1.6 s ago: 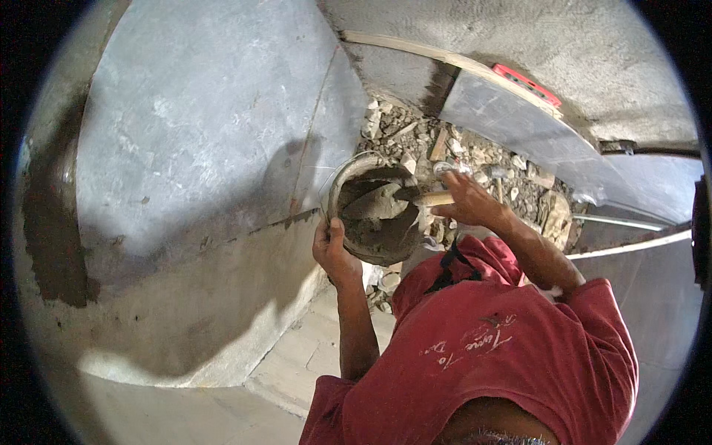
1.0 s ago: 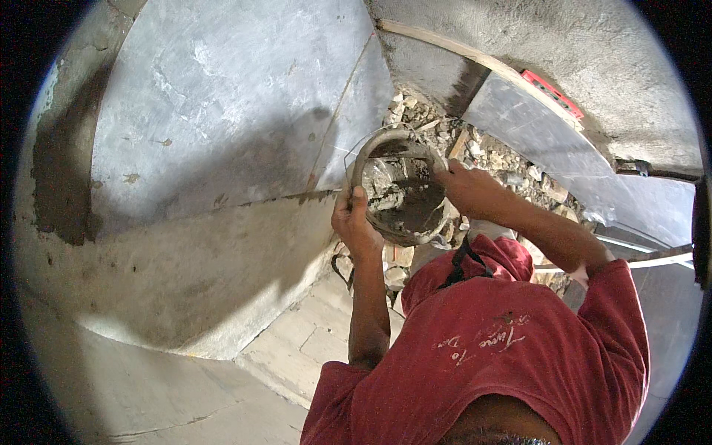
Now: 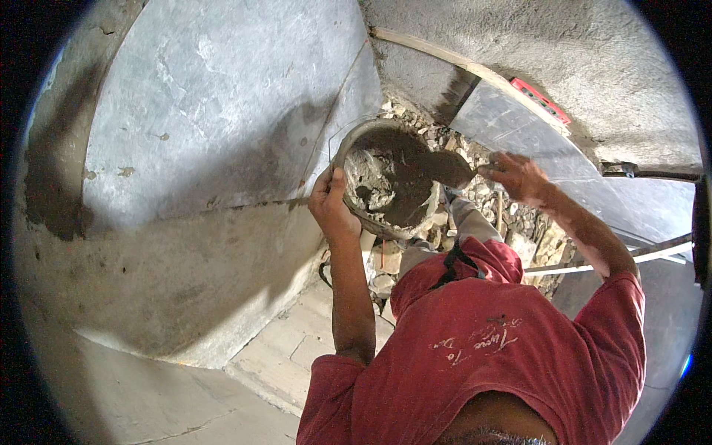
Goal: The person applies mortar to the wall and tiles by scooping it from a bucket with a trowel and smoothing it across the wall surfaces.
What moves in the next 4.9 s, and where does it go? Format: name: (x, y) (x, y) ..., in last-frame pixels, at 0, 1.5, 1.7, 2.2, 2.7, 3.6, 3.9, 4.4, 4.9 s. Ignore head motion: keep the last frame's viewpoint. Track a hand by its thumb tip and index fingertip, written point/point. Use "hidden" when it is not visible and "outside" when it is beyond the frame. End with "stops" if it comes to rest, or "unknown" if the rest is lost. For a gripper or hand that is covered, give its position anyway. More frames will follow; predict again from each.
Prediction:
mortar bucket with wire handle: (387, 179) (395, 165) (395, 146) (413, 104) (377, 74) (374, 98) (365, 103) (369, 122) (364, 121)
wooden-handled trowel: (454, 169) (411, 177) (407, 178) (433, 143) (417, 84) hidden hidden hidden hidden
left hand: (338, 171)/(342, 168) (377, 156)/(368, 154) (380, 133)/(362, 136) (357, 122)/(350, 123) (309, 116)/(312, 103) (313, 133)/(317, 125) (307, 142)/(310, 132) (311, 163)/(323, 163) (311, 162)/(321, 152)
right hand: (503, 180)/(480, 173) (459, 190)/(441, 176) (453, 185)/(440, 169) (477, 145)/(455, 128) (470, 93)/(454, 76) unknown

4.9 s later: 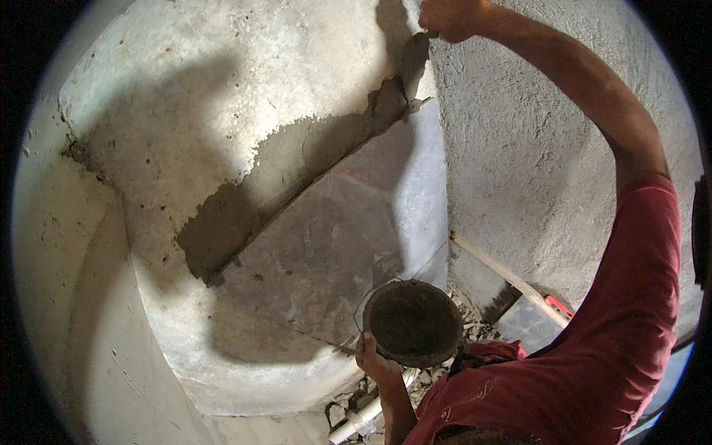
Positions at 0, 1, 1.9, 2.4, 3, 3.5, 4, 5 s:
mortar bucket with wire handle: (413, 323) (401, 330) (405, 334) (404, 333) (404, 332) (406, 336) (404, 342) (416, 327)
wooden-handled trowel: (416, 56) (415, 39) (383, 104) (371, 117) (400, 138) (398, 108) (414, 57) (457, 108)
left hand: (368, 336)/(377, 332) (359, 344)/(367, 343) (360, 347)/(370, 341) (361, 348)/(368, 340) (361, 342)/(369, 337) (361, 347)/(367, 339) (361, 355)/(368, 348) (370, 334)/(377, 332)
right hand: (444, 31)/(445, 26) (441, 23)/(448, 14) (422, 95)/(411, 81) (410, 110)/(400, 96) (439, 153)/(438, 134) (434, 122)/(430, 105) (431, 98)/(433, 86) (508, 136)/(507, 121)

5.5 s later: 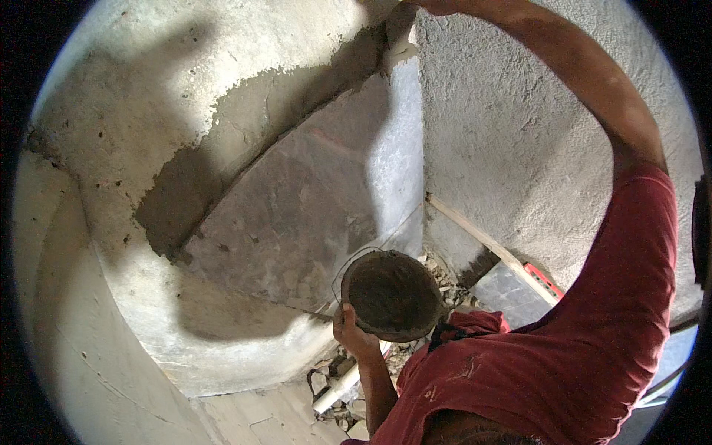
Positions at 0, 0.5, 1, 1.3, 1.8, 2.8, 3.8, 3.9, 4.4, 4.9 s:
mortar bucket with wire handle: (390, 295) (378, 302) (385, 295) (386, 297) (377, 301) (371, 293) (348, 319) (349, 317) (361, 317) (363, 281)
wooden-handled trowel: (400, 22) (388, 19) (369, 29) (358, 34) (449, 79) (398, 253) (372, 294) (368, 289) (377, 329) (404, 234)
left hand: (347, 306)/(353, 303) (337, 313)/(342, 308) (342, 307)/(348, 301) (346, 309)/(350, 303) (334, 311)/(343, 307) (319, 314)/(328, 304) (311, 332)/(308, 325) (317, 326)/(309, 321) (324, 322)/(321, 317) (312, 302)/(314, 290)
right hand: outside outside outside outside (464, 115)/(465, 114) (450, 273)/(437, 257) (404, 272)/(393, 266) (397, 283)/(384, 277) (415, 327)/(401, 317) (442, 254)/(439, 232)

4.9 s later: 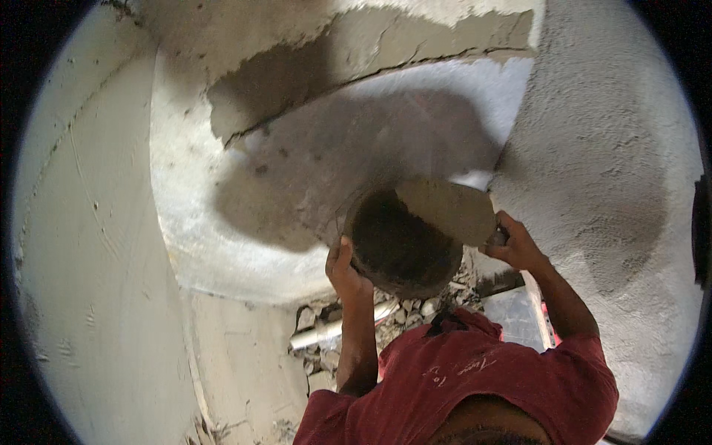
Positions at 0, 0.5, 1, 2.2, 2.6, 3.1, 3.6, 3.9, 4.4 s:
mortar bucket with wire handle: (403, 239) (416, 245) (401, 250) (403, 251) (408, 250) (404, 256) (404, 257) (396, 264) (394, 263)
wooden-handled trowel: (458, 215) (490, 52) (483, 37) outside (478, 34) (510, 1) (502, 8) (480, 18) (456, 32)
left hand: (346, 238)/(352, 228) (360, 239)/(363, 231) (351, 248)/(356, 241) (356, 249)/(361, 245) (359, 245)/(367, 240) (354, 253)/(361, 246) (352, 255)/(362, 248) (348, 261)/(357, 257) (345, 263)/(353, 258)
right hand: (484, 250)/(490, 228) (536, 94)/(535, 72) (531, 54)/(526, 30) (507, 15)/outside (520, 49)/(518, 31) outside outside (526, 12)/(522, 5) (509, 32)/(504, 25)

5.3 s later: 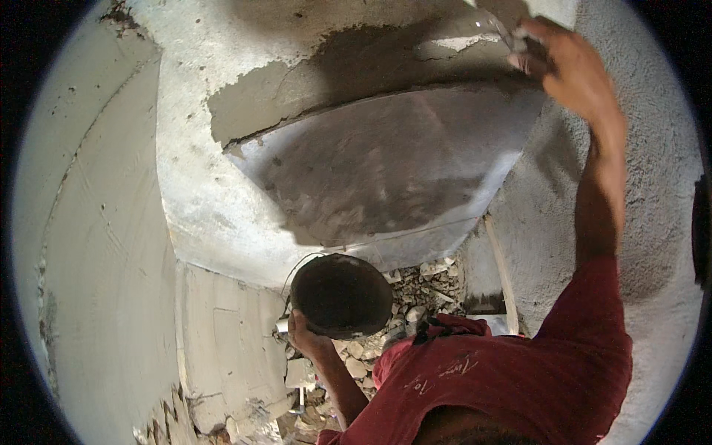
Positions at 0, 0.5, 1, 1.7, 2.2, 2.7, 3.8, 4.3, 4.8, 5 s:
mortar bucket with wire handle: (342, 296) (325, 345) (317, 355) (315, 360) (329, 367) (318, 346) (309, 351) (309, 357) (310, 347) (312, 342)
wooden-handled trowel: (495, 28) (495, 50) (420, 80) (458, 62) (380, 69) hidden (252, 111) (249, 116) (333, 73) (396, 43)
left hand: (299, 311)/(302, 304) (292, 373)/(295, 367) (289, 371)/(290, 368) (295, 370)/(294, 374) (307, 379)/(305, 379) (296, 361)/(292, 362) (287, 361)/(283, 361) (288, 359)/(286, 360) (288, 350)/(284, 349) (289, 350)/(285, 350)
right hand: (523, 55)/(518, 33) (507, 83)/(515, 66) (466, 96)/(466, 72) (500, 84)/(501, 68) (430, 79)/(432, 57) (468, 30)/(456, 26) (280, 100)/(290, 86) (305, 110)/(317, 100) (383, 82)/(397, 69) (474, 48)/(461, 35)

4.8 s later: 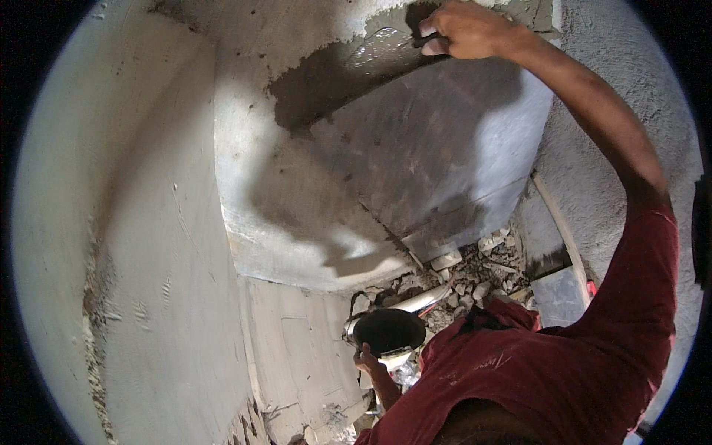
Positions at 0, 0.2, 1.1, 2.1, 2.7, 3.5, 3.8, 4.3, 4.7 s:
mortar bucket with wire handle: (389, 335) (390, 329) (387, 332) (388, 310) (391, 275) (395, 266) (395, 261) (398, 261) (410, 264)
wooden-handled trowel: (389, 47) (433, 17) (340, 96) (422, 265) (417, 249) (419, 279) (409, 282) (431, 261) (432, 289)
left hand: (367, 342)/(363, 342) (367, 341)/(363, 343) (364, 343)/(361, 343) (358, 319)/(354, 317) (350, 273)/(345, 269) (357, 270)/(351, 264) (355, 264)/(349, 258) (374, 252)/(366, 250) (392, 258)/(381, 253)
right hand: (436, 47)/(442, 37) (497, 11)/(482, 2) (386, 102)/(387, 77) (463, 268)/(455, 253) (446, 250)/(435, 239) (444, 288)/(436, 278) (448, 291)/(438, 278) (464, 254)/(452, 246) (463, 297)/(454, 285)

